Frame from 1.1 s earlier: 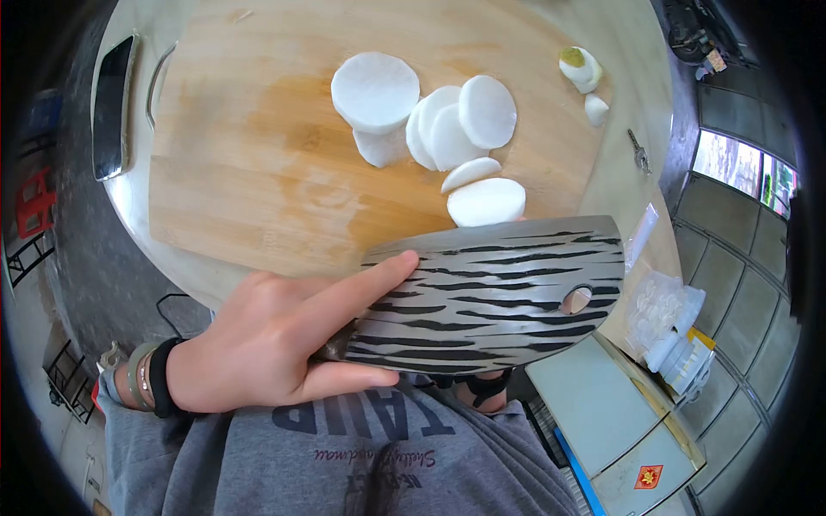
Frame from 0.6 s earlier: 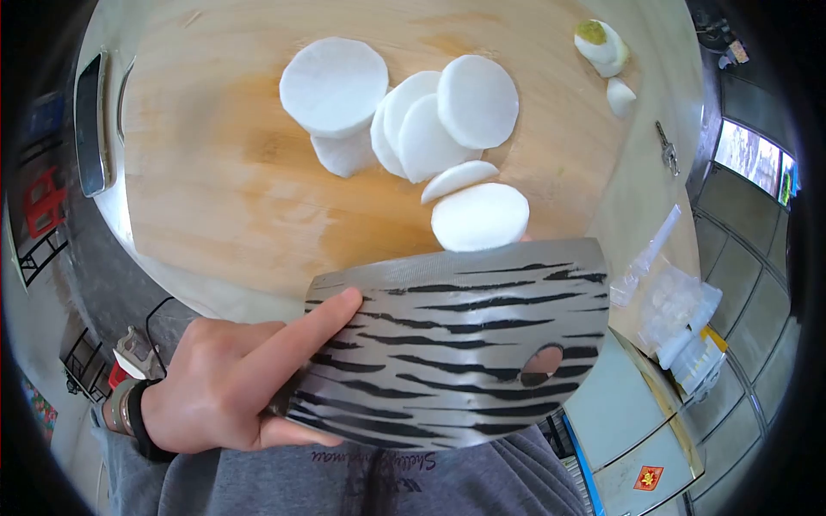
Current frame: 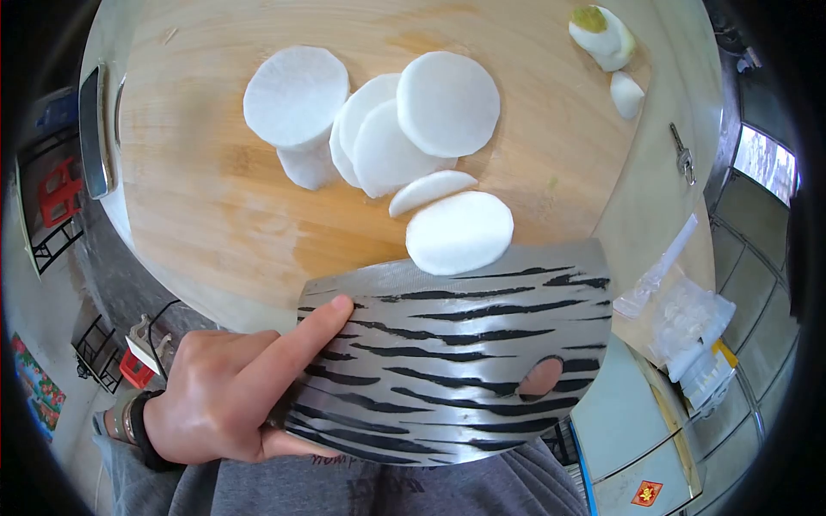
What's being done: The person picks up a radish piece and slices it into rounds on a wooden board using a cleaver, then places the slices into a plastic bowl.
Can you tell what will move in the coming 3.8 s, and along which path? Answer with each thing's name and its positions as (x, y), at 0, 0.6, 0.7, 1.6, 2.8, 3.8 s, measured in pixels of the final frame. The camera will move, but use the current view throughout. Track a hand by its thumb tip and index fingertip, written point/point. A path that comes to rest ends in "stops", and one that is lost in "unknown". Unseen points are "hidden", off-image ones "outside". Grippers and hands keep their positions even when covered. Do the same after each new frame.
striped cleaver: (449, 355) (470, 337) (470, 335) (511, 277) (455, 387) (439, 364)
round white radish slice: (460, 232) (465, 229) (465, 229) (462, 189) (494, 131) (494, 131)
left hand: (344, 444)/(329, 300) (365, 438)/(352, 279) (367, 437)/(350, 281) (419, 369)/(409, 214) (336, 446)/(357, 297) (331, 428)/(351, 285)
right hand: (410, 294)/(432, 250) (458, 293)/(478, 239) (465, 294)/(480, 236) (454, 280)/(504, 250) (487, 325)/(513, 291) (470, 289)/(537, 264)

